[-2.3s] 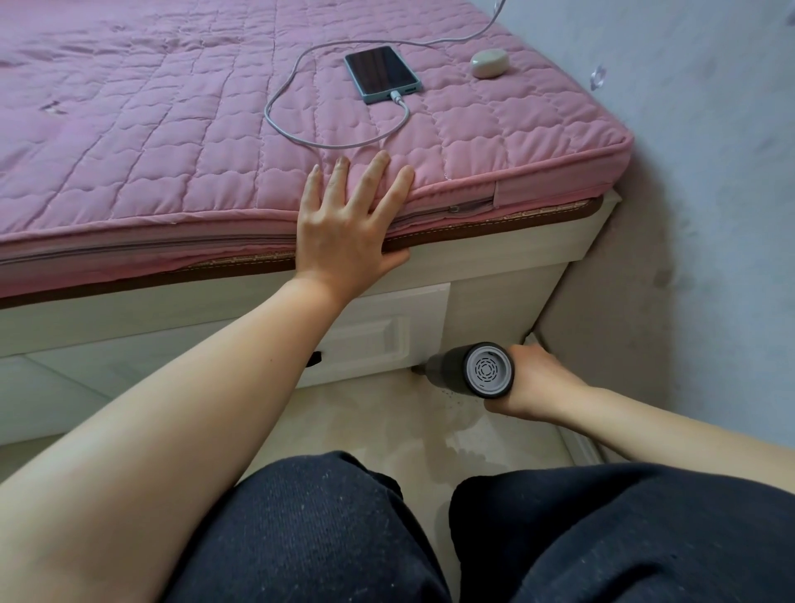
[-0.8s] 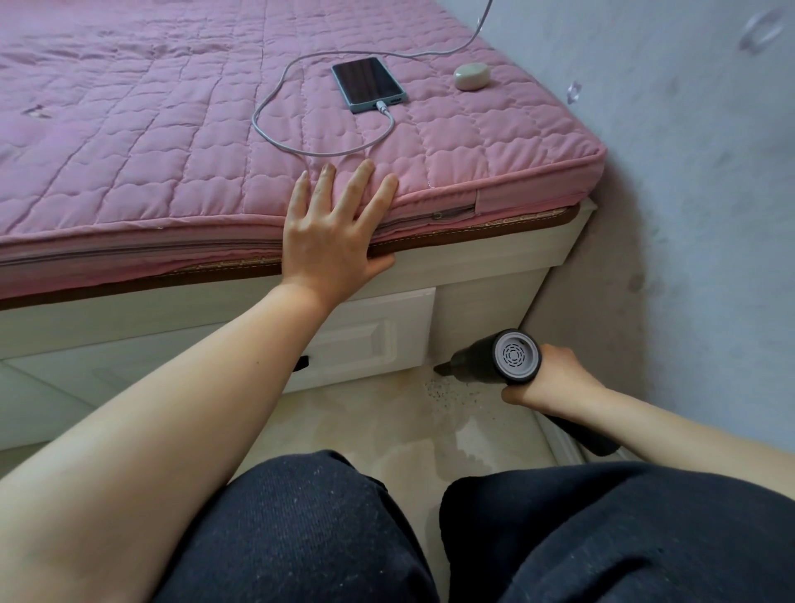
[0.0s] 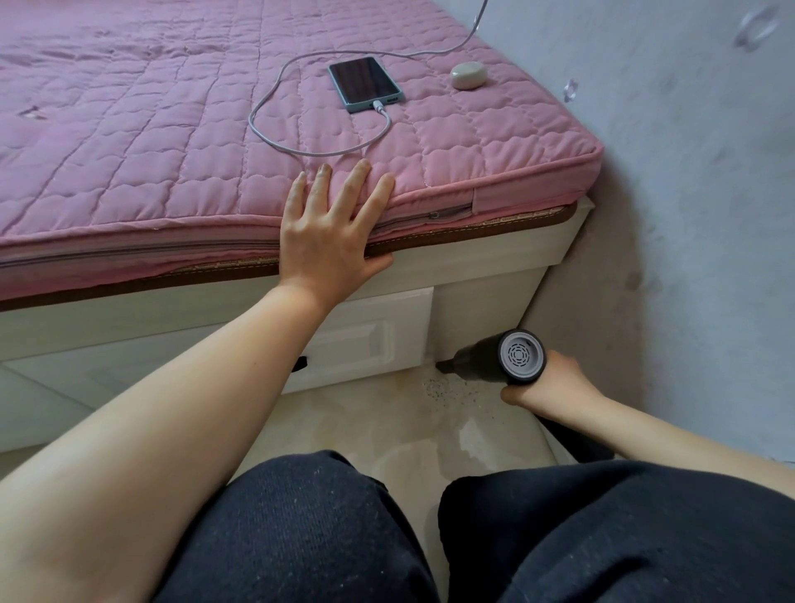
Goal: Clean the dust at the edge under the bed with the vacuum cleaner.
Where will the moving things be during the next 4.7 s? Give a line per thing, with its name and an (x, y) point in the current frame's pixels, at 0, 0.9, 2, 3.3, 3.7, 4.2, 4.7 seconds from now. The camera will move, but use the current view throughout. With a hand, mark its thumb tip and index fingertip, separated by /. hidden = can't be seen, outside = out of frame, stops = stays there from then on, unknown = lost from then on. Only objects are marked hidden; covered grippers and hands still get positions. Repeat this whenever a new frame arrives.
black handheld vacuum cleaner: (499, 358) (547, 345) (521, 357) (476, 372) (487, 373) (494, 376) (511, 370)
right hand: (507, 393)/(519, 386) (546, 380)/(557, 373) (527, 396)/(537, 392) (487, 410)/(495, 400) (500, 409)/(508, 403) (504, 416)/(513, 408) (519, 409)/(529, 402)

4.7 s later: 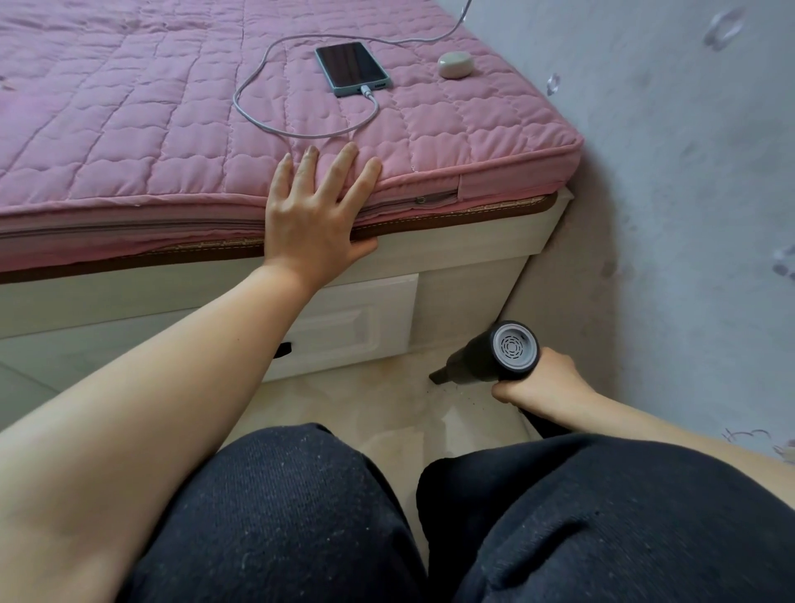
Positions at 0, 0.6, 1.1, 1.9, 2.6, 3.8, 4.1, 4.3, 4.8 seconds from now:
black handheld vacuum cleaner: (492, 353) (513, 349) (534, 350) (511, 362) (484, 367) (488, 385) (506, 375) (519, 369) (533, 367)
right hand: (499, 391)/(509, 384) (517, 385)/(527, 380) (533, 384)/(546, 382) (516, 402)/(522, 397) (494, 404)/(500, 400) (504, 427)/(511, 418) (515, 412)/(520, 402) (526, 408)/(531, 396) (538, 404)/(548, 398)

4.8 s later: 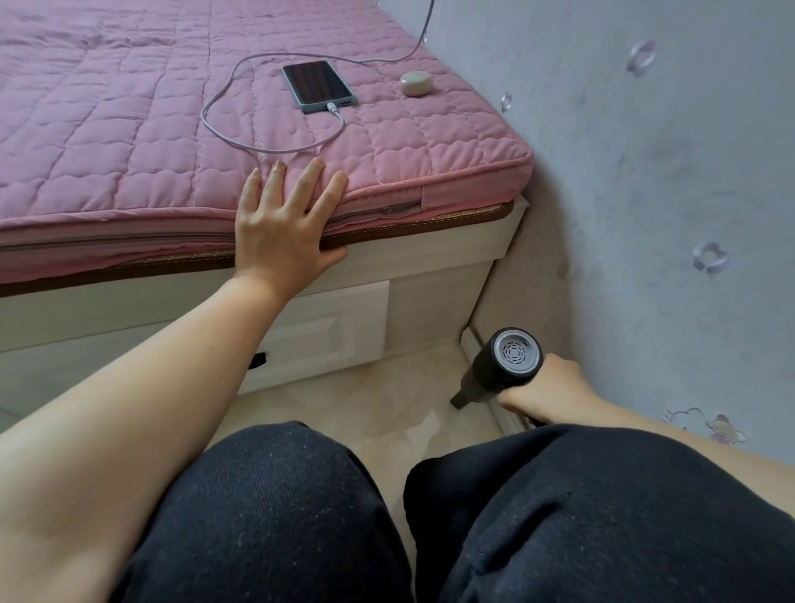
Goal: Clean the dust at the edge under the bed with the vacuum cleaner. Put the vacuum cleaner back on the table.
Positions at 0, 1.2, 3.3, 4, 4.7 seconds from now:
black handheld vacuum cleaner: (498, 364) (478, 344) (522, 401) (493, 375) (515, 267)
left hand: (337, 241)/(330, 172) (339, 240)/(330, 172) (333, 248)/(328, 172) (331, 251)/(327, 174) (357, 300)/(364, 193)
right hand: (505, 399)/(513, 392) (480, 377)/(489, 377) (520, 440)/(539, 422) (497, 409)/(514, 407) (525, 331)/(525, 331)

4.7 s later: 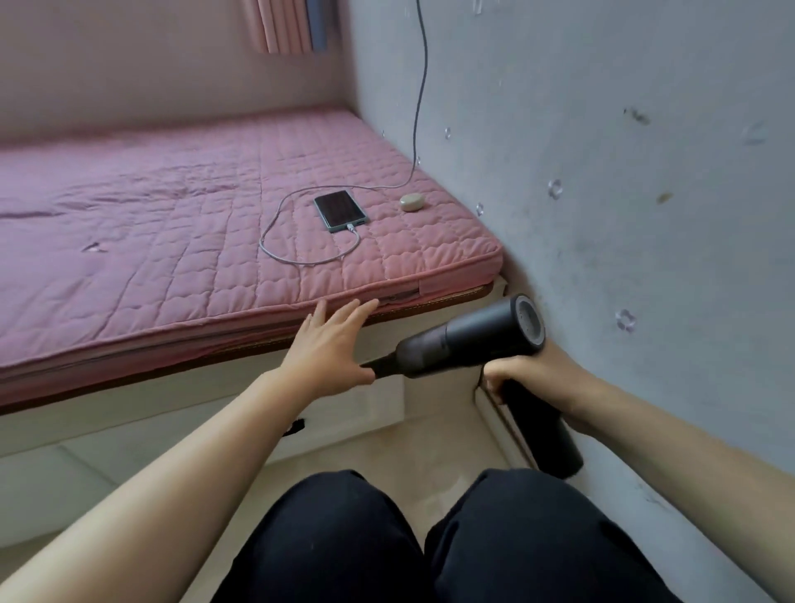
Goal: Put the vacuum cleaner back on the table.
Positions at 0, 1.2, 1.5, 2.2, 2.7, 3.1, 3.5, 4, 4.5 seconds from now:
black handheld vacuum cleaner: (478, 338) (331, 151) (268, 49) hidden hidden hidden hidden hidden hidden
left hand: (374, 369)/(375, 291) (293, 180)/(275, 156) (221, 81)/(200, 58) unknown
right hand: (491, 384)/(491, 384) (341, 185)/(354, 181) (285, 83)/(303, 80) unknown

